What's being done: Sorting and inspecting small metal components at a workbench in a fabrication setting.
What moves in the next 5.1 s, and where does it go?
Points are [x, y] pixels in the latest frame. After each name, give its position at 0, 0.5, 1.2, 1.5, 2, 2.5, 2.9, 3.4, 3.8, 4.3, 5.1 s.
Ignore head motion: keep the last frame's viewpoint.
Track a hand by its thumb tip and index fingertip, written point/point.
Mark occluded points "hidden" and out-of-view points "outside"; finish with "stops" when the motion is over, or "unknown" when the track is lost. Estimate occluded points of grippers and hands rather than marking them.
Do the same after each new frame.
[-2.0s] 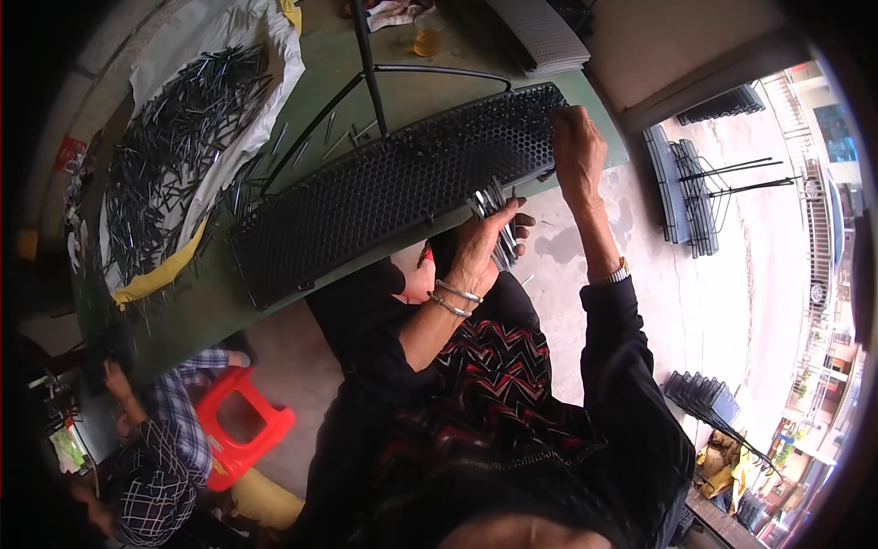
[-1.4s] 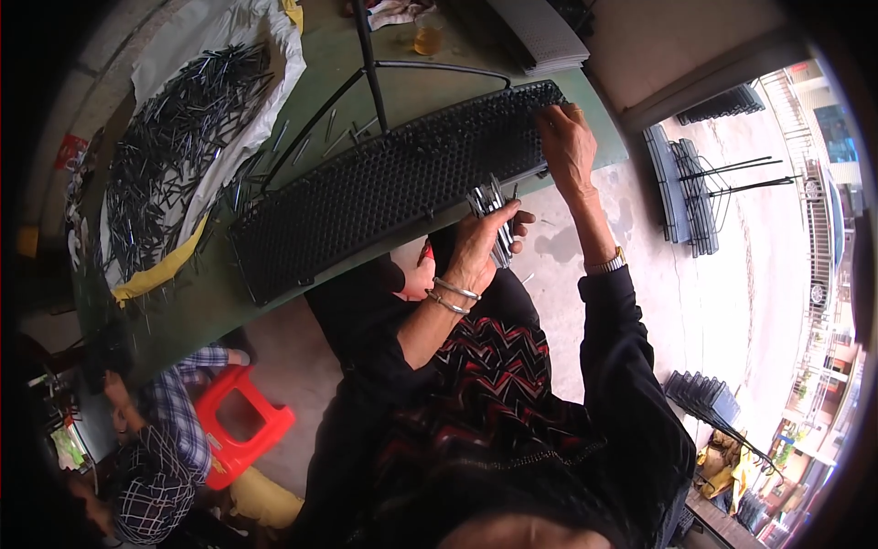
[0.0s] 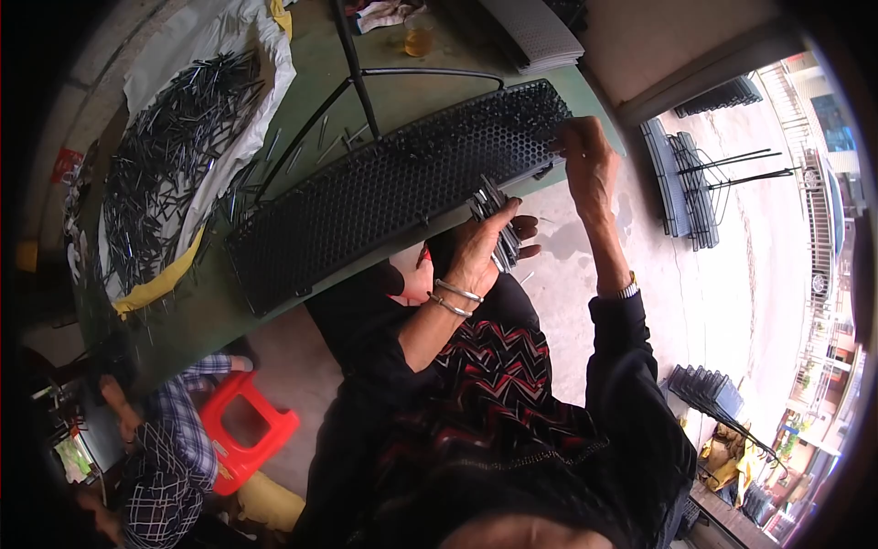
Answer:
small metal rod: hidden hidden [523, 221] [527, 204] [531, 199] hidden hidden hidden hidden hidden hidden
left hand: [516, 203]/[518, 206] [515, 204]/[522, 209] [524, 210]/[527, 214] [527, 218]/[525, 222] [530, 219]/[531, 221] [529, 215]/[533, 220] [525, 215]/[527, 216] stops
right hand: [568, 131]/[565, 130] [559, 125]/[557, 122] [527, 187]/[525, 185] [532, 183]/[529, 186] [538, 192]/[536, 194] [579, 133]/[578, 132] [572, 133]/[572, 134] [560, 135]/[560, 131] [540, 189]/[538, 182] [539, 204]/[538, 209] [562, 133]/[560, 130]

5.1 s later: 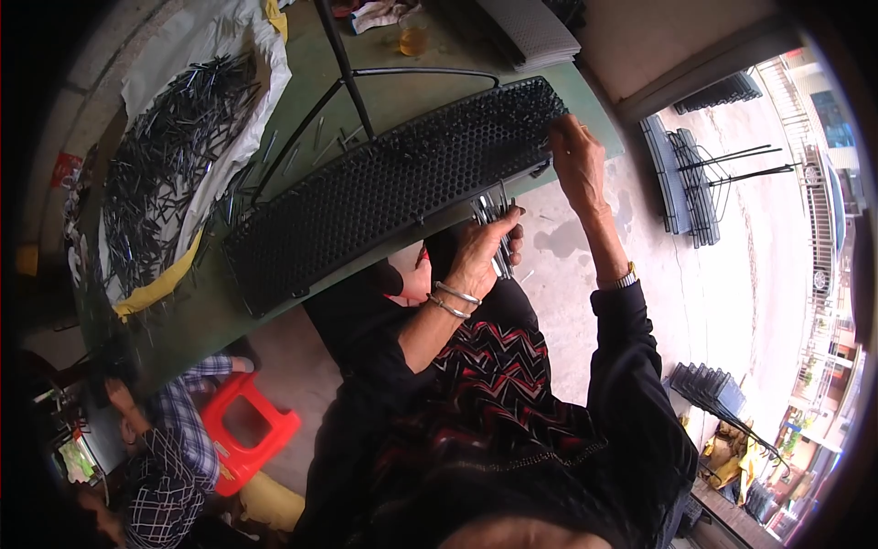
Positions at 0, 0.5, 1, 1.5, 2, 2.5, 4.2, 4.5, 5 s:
bundle of small metal rods: [495, 224] [498, 226] [509, 237] [500, 223] [498, 226] [497, 231] [487, 229] stops
left hand: [517, 209]/[522, 215] [521, 212]/[526, 217] [540, 231]/[536, 244] [530, 215]/[533, 216] [527, 211]/[530, 220] [524, 213]/[529, 223] [517, 216]/[520, 225] [513, 203]/[521, 207] [510, 206]/[520, 213]
right hand: [557, 131]/[555, 127] [549, 142]/[548, 127] [537, 204]/[534, 201] [569, 160]/[563, 160] [577, 134]/[574, 130] [561, 141]/[558, 133] [545, 154]/[545, 155] [535, 108]/[538, 104] [512, 107]/[515, 103]

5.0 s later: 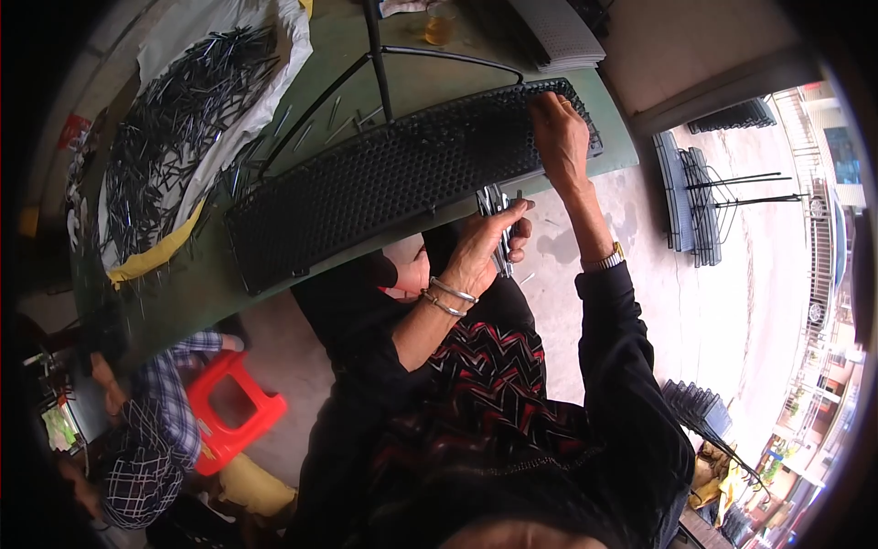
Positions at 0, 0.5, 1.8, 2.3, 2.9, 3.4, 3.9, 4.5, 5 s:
left hand: [524, 203]/[532, 211] [520, 209]/[529, 207] [530, 208]/[539, 213] [531, 203]/[541, 208] [540, 219]/[543, 222] [528, 200]/[537, 202] stops
right hand: [534, 105]/[537, 102] [530, 158]/[529, 151] [534, 185]/[529, 181] [557, 118]/[558, 113] [527, 196]/[522, 194] [573, 122]/[572, 119] [562, 120]/[560, 116] [533, 188]/[530, 187] [539, 190]/[537, 192]

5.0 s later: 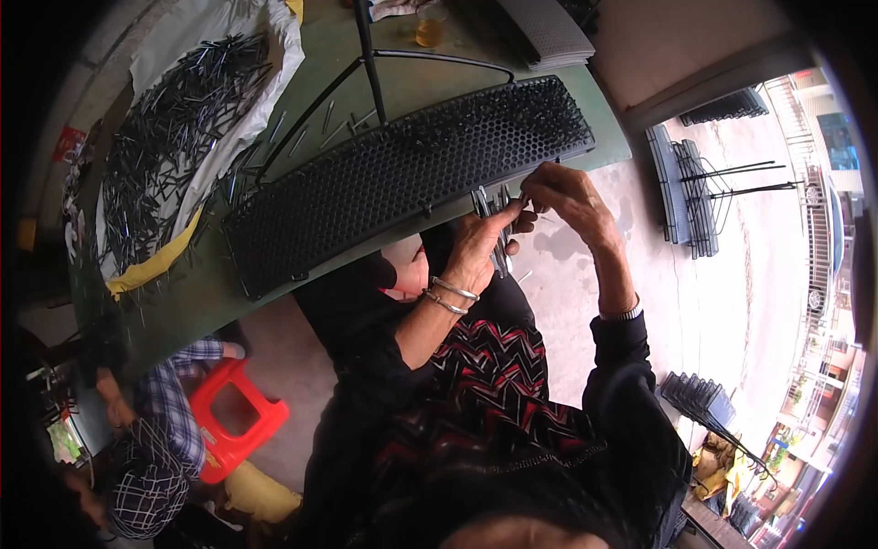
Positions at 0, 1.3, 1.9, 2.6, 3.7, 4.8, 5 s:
bundle of small metal rods: [494, 220] [493, 218] [492, 224] [493, 217] [500, 225] [491, 195] [505, 213]
small metal rod: hidden hidden [522, 194] [554, 162] hidden hidden hidden
left hand: [519, 202]/[523, 200] [509, 198]/[513, 202] [519, 205]/[522, 206] [515, 197]/[517, 194] [512, 195]/[519, 199] [515, 182]/[518, 189] [529, 207]/[528, 217]
right hand: [534, 188]/[532, 190] [554, 130]/[554, 120] [527, 193]/[526, 189] [578, 148]/[574, 148] [564, 140]/[564, 133] [538, 174]/[509, 180] [537, 179]/[518, 186]

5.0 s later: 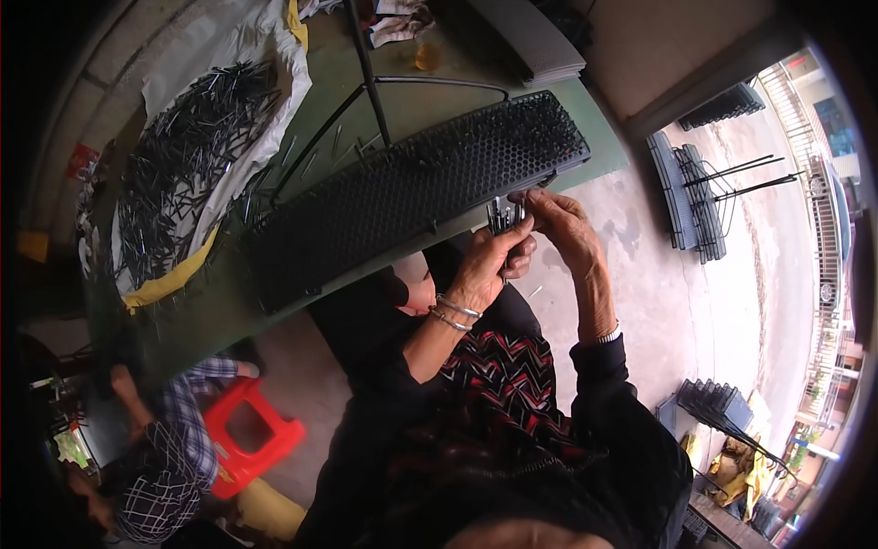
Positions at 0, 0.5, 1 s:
bundle of small metal rods: [506, 225] [493, 229] [487, 220]
left hand: [528, 218]/[528, 228] [515, 217]/[520, 220] [508, 214]/[510, 218]

